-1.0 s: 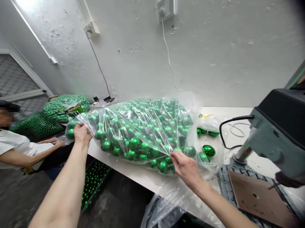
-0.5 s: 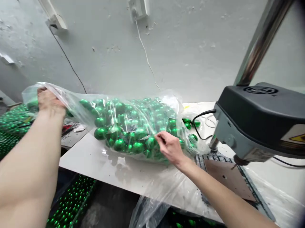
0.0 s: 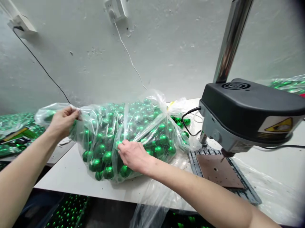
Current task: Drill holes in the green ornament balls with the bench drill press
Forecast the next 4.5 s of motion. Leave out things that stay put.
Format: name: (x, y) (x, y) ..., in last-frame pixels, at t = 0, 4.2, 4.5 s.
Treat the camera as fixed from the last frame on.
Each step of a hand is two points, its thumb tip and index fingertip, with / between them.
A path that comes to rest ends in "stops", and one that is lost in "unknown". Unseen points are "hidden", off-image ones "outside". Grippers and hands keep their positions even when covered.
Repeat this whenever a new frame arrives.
large clear plastic bag of green balls: (126, 138) (119, 137) (122, 139)
left hand: (80, 110)/(78, 113) (166, 163)/(170, 154) (167, 165)/(168, 155)
right hand: (120, 150)/(120, 153) (153, 183)/(151, 174) (167, 188)/(161, 186)

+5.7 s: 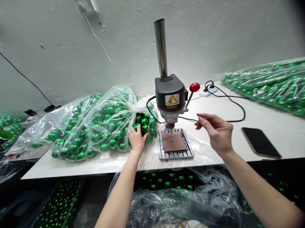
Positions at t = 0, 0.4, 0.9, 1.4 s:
shiny green ornament ball: hidden (145, 129) (145, 131) (163, 152)
left hand: (147, 132)/(140, 126) (150, 132)/(147, 126) (154, 134)/(147, 126) (153, 150)/(161, 140)
right hand: (198, 120)/(197, 115) (179, 143)/(177, 141) (165, 147)/(163, 145) (164, 162)/(165, 144)

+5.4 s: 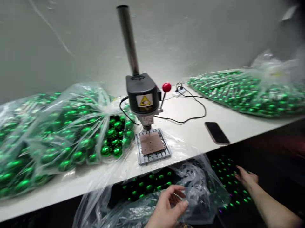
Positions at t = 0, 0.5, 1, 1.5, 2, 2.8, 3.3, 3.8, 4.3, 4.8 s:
black smartphone: (217, 133) (217, 133) (217, 133) (217, 133) (216, 131) (219, 129) stops
shiny green ornament ball: hidden hidden (117, 148) (124, 148) (137, 150) (135, 149) (131, 152) (135, 150) (133, 152) (145, 170)
left hand: (190, 201)/(185, 190) (130, 158)/(131, 152) (120, 153)/(120, 146) (118, 145)/(118, 140) (133, 145)/(135, 144) (132, 144)/(136, 145) (129, 150)/(128, 145) (134, 149)/(132, 146) (131, 151)/(134, 149) (147, 164)/(146, 158)

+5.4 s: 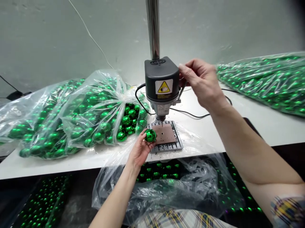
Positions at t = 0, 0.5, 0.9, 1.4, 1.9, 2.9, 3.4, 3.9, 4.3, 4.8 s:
drill press lever with red knob: (186, 76) (188, 74) (189, 73) (190, 73) (192, 78) (196, 113) (193, 121) (194, 83) stops
shiny green ornament ball: (150, 136) (157, 128) (159, 124) (166, 126) (164, 126) (162, 127) (162, 128) (155, 133) (147, 183) hidden
left hand: (147, 133)/(148, 130) (155, 127)/(153, 126) (159, 128)/(154, 122) (168, 135)/(163, 125) (168, 135)/(162, 125) (167, 136)/(162, 125) (167, 136)/(162, 126) (162, 142)/(157, 134) (130, 126)/(128, 122) (153, 131)/(147, 122)

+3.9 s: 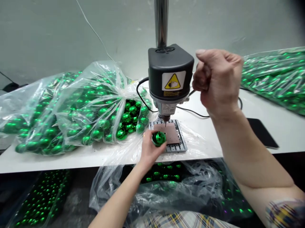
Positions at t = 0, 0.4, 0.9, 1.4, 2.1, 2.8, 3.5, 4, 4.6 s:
shiny green ornament ball: (159, 137) (148, 199) hidden hidden hidden hidden hidden hidden hidden
shiny green ornament ball: hidden hidden (151, 128) (160, 130) (165, 131) (166, 131) (157, 134) hidden hidden
left hand: (164, 143)/(159, 134) (130, 124)/(128, 120) (155, 131)/(149, 121) (165, 135)/(163, 124) (170, 136)/(165, 124) (171, 136)/(165, 124) (165, 141)/(159, 131) (132, 130)/(134, 124) (144, 125)/(149, 125)
right hand: (194, 53)/(207, 75) (193, 54)/(204, 78) (196, 53)/(208, 76) (207, 39)/(206, 74) (206, 44)/(209, 81) unknown

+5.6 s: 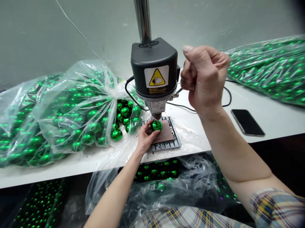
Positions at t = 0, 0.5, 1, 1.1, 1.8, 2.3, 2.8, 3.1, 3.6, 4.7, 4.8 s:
drill press lever with red knob: (196, 75) (196, 75) (197, 77) (198, 85) (194, 114) (194, 71) (194, 71) (194, 71) stops
shiny green ornament ball: (156, 126) (159, 129) (159, 129) (159, 129) (159, 129) (157, 145) hidden hidden hidden hidden hidden
shiny green ornament ball: hidden hidden hidden hidden hidden hidden (127, 127) (123, 126) (140, 127) (159, 129) (159, 129)
left hand: (159, 131)/(154, 120) (164, 131)/(157, 124) (163, 132)/(157, 124) (163, 132)/(157, 124) (163, 132)/(157, 124) (164, 148)/(157, 141) (129, 134)/(134, 124) (129, 128)/(120, 122) (137, 123)/(138, 123) (164, 134)/(157, 124) (163, 134)/(157, 124)
right hand: (187, 35)/(194, 75) (190, 35)/(195, 76) (188, 44)/(194, 81) (190, 56)/(193, 91) (185, 110)/(199, 126) (180, 47)/(193, 66) (181, 52)/(192, 70) (179, 51)/(192, 70) (177, 39)/(192, 69) (179, 44)/(194, 67) (178, 42)/(194, 70)

